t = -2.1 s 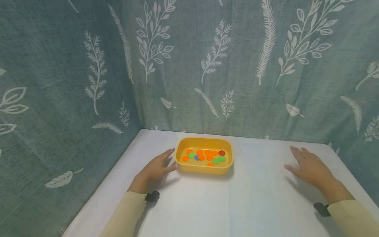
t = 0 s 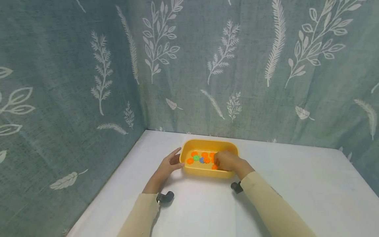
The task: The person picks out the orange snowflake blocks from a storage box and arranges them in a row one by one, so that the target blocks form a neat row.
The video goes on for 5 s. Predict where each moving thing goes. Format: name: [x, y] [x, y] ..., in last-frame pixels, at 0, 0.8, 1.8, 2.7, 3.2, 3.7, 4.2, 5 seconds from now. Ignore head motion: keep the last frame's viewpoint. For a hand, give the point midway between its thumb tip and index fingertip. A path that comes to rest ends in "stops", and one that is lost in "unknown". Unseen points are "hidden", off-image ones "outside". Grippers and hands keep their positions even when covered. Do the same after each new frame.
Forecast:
orange snowflake block: [215, 167] [213, 161] [228, 156] [247, 155] [248, 161] stops
right hand: [211, 167] [206, 163] [223, 155] [242, 153] [244, 159] stops

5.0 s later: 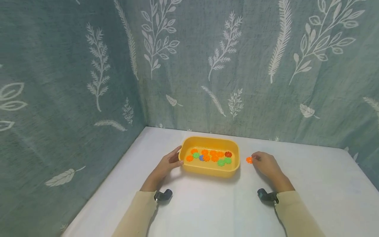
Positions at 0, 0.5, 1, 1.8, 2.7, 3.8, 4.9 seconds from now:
orange snowflake block: [214, 159] [214, 159] [214, 159] [214, 159] [214, 158] [219, 151] [242, 152]
right hand: [247, 158] [242, 149] [222, 142] [210, 152] [210, 159] [212, 152] [236, 151]

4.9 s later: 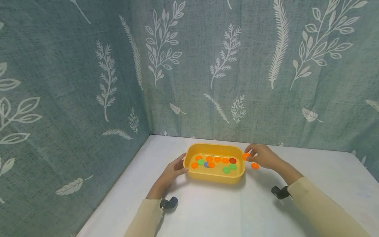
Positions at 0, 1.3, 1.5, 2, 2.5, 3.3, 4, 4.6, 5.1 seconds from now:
orange snowflake block: [246, 157] [264, 165] [266, 165] stops
right hand: [240, 156] [259, 164] [260, 165] [261, 165] [261, 167] [261, 166] [260, 162] [240, 151] [227, 151]

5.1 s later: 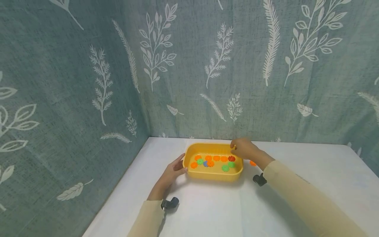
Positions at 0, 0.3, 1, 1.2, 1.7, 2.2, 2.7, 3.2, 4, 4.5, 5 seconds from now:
orange snowflake block: [224, 159] [224, 159] hidden hidden hidden hidden [220, 160] [221, 159] [224, 152] [232, 150] [242, 150]
right hand: [225, 150] [220, 153] [219, 159] [219, 159] [219, 158] [219, 159] [218, 159] [219, 159] [218, 154] [227, 149] [237, 150]

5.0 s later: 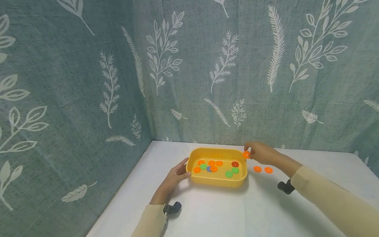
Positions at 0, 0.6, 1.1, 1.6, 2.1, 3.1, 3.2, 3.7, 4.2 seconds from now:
orange snowflake block: [246, 155] [259, 159] [267, 160] [275, 163] [279, 167] [279, 169] stops
right hand: [241, 155] [253, 159] [262, 160] [270, 163] [274, 166] [274, 168] [275, 169] [274, 169] [269, 164]

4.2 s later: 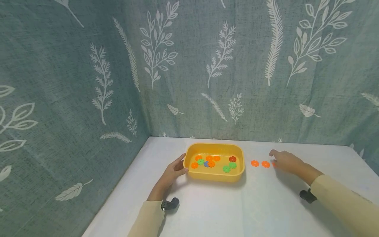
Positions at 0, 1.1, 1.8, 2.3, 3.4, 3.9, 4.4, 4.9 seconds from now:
right hand: [267, 159] [229, 148] [215, 159] [211, 159] [214, 161] stops

